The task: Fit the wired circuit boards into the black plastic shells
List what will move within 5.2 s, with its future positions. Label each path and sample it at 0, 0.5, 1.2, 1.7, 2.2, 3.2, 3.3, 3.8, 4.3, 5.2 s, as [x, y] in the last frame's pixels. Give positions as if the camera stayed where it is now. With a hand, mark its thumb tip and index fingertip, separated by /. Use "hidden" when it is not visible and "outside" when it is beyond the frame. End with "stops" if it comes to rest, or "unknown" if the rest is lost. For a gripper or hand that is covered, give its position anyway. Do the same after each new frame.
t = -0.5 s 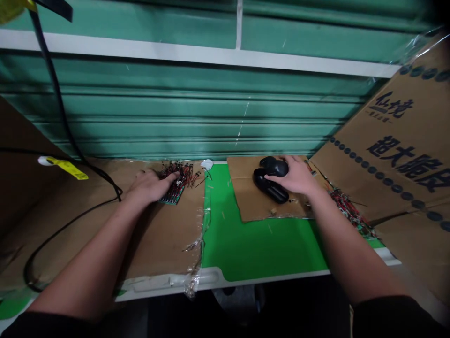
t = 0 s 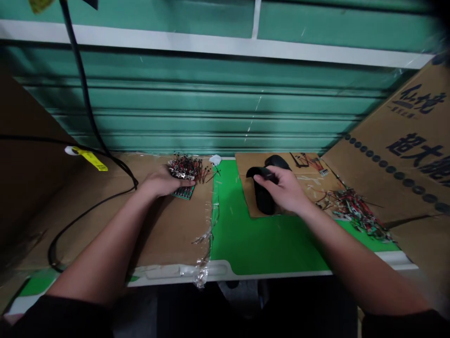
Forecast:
black plastic shell: [262, 192] [255, 193] [250, 194] stops
panel of wired circuit boards: [185, 177] [193, 174] [210, 170] [211, 173] [194, 168] [179, 160] [177, 159] [189, 166] [190, 170] [198, 177]
strip of wired circuit boards: hidden hidden hidden hidden [231, 176] [258, 153] [253, 155] [231, 181] [246, 169] [239, 187]
right hand: [256, 176]/[265, 183] [256, 180]/[258, 169] [219, 182]/[226, 186] [220, 185]/[230, 188] [227, 183]/[234, 184] [254, 163]/[256, 167] [254, 166]/[255, 170] [236, 186]/[234, 189] [251, 174]/[247, 173] [246, 197]/[247, 192]

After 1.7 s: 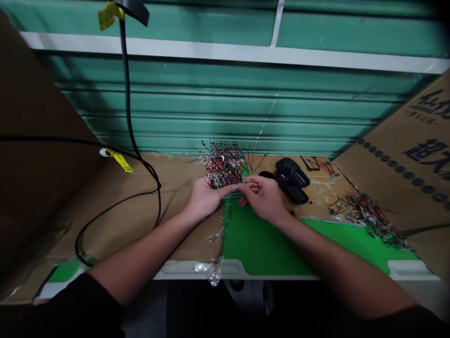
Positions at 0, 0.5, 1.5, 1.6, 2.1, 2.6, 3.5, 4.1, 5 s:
panel of wired circuit boards: [225, 173] [209, 168] [196, 159] [193, 158] [204, 165] [205, 169] [212, 176] [220, 180] [222, 184]
strip of wired circuit boards: hidden [245, 176] [271, 154] [267, 156] [244, 181] [262, 169] [256, 186] [252, 194] [285, 169]
left hand: [242, 187]/[236, 181] [229, 174]/[220, 173] [209, 157]/[204, 162] [205, 154]/[200, 160] [214, 161]/[211, 168] [211, 162]/[209, 166] [221, 169]/[222, 174] [227, 177]/[228, 181] [236, 196]/[238, 185]
right hand: [235, 185]/[243, 188] [241, 183]/[247, 184] [268, 164]/[269, 168] [268, 167]/[268, 171] [249, 186]/[247, 189] [267, 174]/[262, 173] [263, 196]/[263, 191] [260, 203]/[258, 197] [263, 171]/[270, 169]

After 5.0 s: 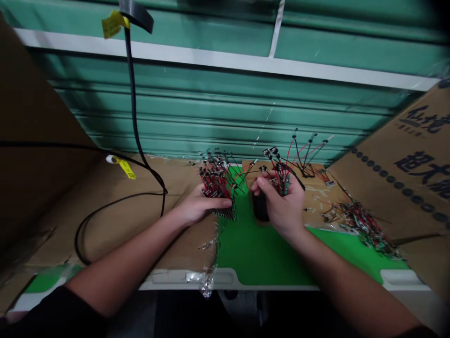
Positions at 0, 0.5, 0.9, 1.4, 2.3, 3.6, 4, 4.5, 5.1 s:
panel of wired circuit boards: [219, 190] [223, 194] [223, 193] [216, 185] [181, 179] stops
strip of wired circuit boards: [281, 177] [286, 174] [287, 173] [267, 175] [267, 170] [253, 179] [252, 182] [256, 181] [261, 179]
left hand: [232, 203]/[234, 191] [237, 210]/[235, 197] [238, 211]/[236, 198] [232, 195]/[231, 186] [196, 180]/[176, 185] [251, 194]/[248, 200] [251, 196]/[247, 202] [247, 195]/[244, 197] [245, 191]/[243, 190]
right hand: [260, 178]/[267, 176] [261, 177]/[267, 175] [267, 174]/[271, 177] [253, 185]/[260, 184] [270, 167]/[264, 179] [251, 188]/[250, 186] [249, 191]/[252, 201] [252, 189]/[254, 197] [253, 188]/[256, 190]

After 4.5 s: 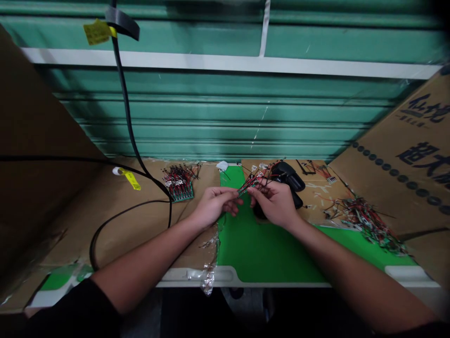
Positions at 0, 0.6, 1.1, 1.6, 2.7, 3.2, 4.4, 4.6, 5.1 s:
strip of wired circuit boards: [252, 180] [257, 178] [254, 179] [254, 185] [256, 187] [268, 175] [311, 167] [310, 170] [308, 169]
single wired circuit board: hidden hidden [214, 180] [217, 183] [214, 181] [207, 178] [199, 177] [199, 178] [209, 182]
single wired circuit board: hidden hidden hidden hidden hidden [233, 178] [227, 173] [230, 173] [243, 185]
left hand: [243, 194]/[242, 196] [241, 190]/[240, 189] [224, 194]/[222, 184] [243, 194]/[226, 193] [243, 194]/[220, 194] [235, 185]/[215, 187] [224, 177]/[207, 183] [227, 178]/[209, 184] [238, 185]/[218, 192]
right hand: [248, 188]/[251, 196] [250, 187]/[253, 189] [249, 188]/[253, 187] [244, 196]/[248, 193] [244, 196]/[244, 197] [263, 180]/[263, 180] [315, 173]/[313, 171] [310, 177]/[316, 179] [238, 204]/[230, 195]

